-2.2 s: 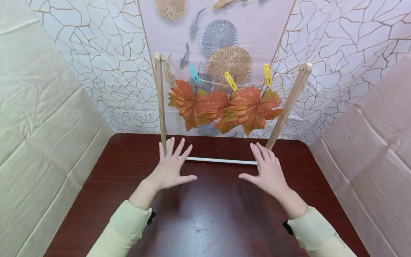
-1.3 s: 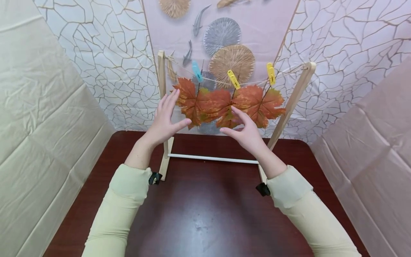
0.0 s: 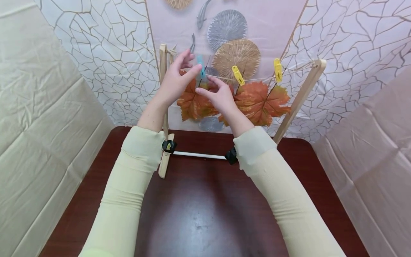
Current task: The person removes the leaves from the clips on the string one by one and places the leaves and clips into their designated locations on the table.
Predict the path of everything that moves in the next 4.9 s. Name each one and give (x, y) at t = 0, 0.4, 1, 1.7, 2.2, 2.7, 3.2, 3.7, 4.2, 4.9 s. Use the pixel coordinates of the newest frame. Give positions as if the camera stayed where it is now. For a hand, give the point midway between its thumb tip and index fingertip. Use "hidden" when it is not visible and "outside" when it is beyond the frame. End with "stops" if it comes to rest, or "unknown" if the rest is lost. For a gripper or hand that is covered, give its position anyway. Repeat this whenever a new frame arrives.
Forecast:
blue clothespin: (202, 69) (202, 68) (202, 69) (200, 65) (194, 71) (185, 88) (179, 108) (170, 125) (167, 149) (162, 172)
orange maple leaf: (195, 102) (191, 106) (192, 110) (193, 112) (196, 120) (202, 132) (214, 144) (232, 156) (245, 163) (260, 182)
left hand: (200, 58) (204, 59) (208, 61) (201, 58) (193, 65) (186, 84) (180, 102) (172, 122) (168, 145) (164, 169)
right hand: (206, 82) (202, 85) (201, 86) (204, 92) (206, 100) (217, 111) (231, 120) (252, 133) (263, 141) (282, 157)

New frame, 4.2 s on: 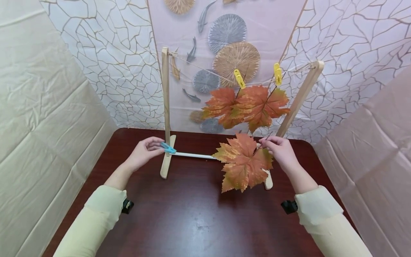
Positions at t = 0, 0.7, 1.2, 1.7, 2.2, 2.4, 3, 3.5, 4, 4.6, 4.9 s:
blue clothespin: (168, 148) (164, 172) (163, 184) (162, 187) stops
orange maple leaf: (245, 162) (258, 180) (265, 192) (266, 199) (261, 200) stops
left hand: (170, 146) (165, 169) (165, 181) (163, 186) (161, 183) (162, 173) (173, 136) (190, 105) (209, 84) (233, 70) (242, 71)
right hand: (263, 142) (282, 157) (286, 170) (290, 182) (295, 180) (293, 171) (286, 136) (268, 112) (257, 98) (246, 90) (242, 91)

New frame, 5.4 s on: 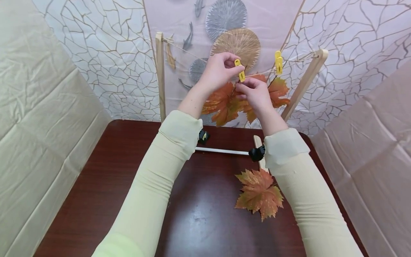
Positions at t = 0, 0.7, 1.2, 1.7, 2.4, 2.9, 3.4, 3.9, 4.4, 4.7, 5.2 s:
yellow clothespin: (240, 70) (239, 67) (227, 58) (207, 69) (182, 91) (177, 107) (170, 124) (160, 143) (149, 158) (148, 164) (148, 171)
orange maple leaf: (225, 103) (221, 109) (215, 117) (211, 127) (216, 133) (220, 147) (233, 154) (242, 167) (257, 178) (264, 186) (266, 192)
left hand: (245, 66) (241, 61) (228, 52) (207, 63) (184, 86) (180, 104) (171, 122) (160, 142) (151, 157) (150, 164) (149, 171)
right hand: (238, 84) (238, 90) (229, 99) (223, 110) (223, 117) (225, 126) (242, 129) (256, 140) (271, 153) (279, 161) (285, 172)

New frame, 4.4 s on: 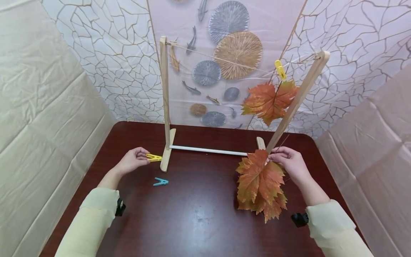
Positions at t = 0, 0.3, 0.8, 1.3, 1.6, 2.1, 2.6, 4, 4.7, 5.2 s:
yellow clothespin: (153, 158) (152, 164) (152, 171) stops
orange maple leaf: (259, 178) (266, 186) (269, 193) (269, 196) stops
orange maple leaf: (270, 101) (270, 101) (270, 101) (270, 101) (270, 101) (270, 101) (270, 101) (270, 101) (270, 109) (272, 113)
left hand: (155, 158) (154, 164) (153, 171) (151, 173) (151, 170) (165, 142) (192, 116) (272, 65) (294, 64) (296, 65)
right hand: (274, 153) (281, 162) (288, 173) (289, 182) (294, 180) (296, 155) (295, 125) (283, 85) (282, 86) (282, 90)

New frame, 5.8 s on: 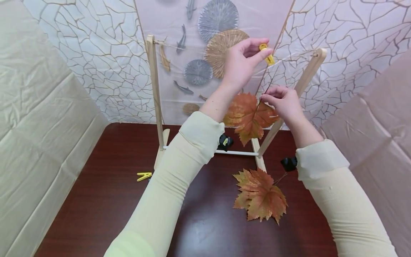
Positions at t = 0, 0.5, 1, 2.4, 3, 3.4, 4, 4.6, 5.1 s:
yellow clothespin: (267, 54) (241, 67) (214, 87) (156, 130) (142, 149) (141, 157) (142, 164) stops
orange maple leaf: (251, 118) (253, 132) (254, 140) (268, 163) (282, 180) (292, 189) (288, 192) (283, 199) (283, 199)
left hand: (272, 47) (245, 61) (218, 82) (158, 129) (144, 148) (143, 157) (144, 163) (142, 163) (138, 152)
right hand: (264, 97) (260, 112) (263, 120) (282, 140) (293, 153) (298, 161) (296, 167) (301, 168) (297, 154)

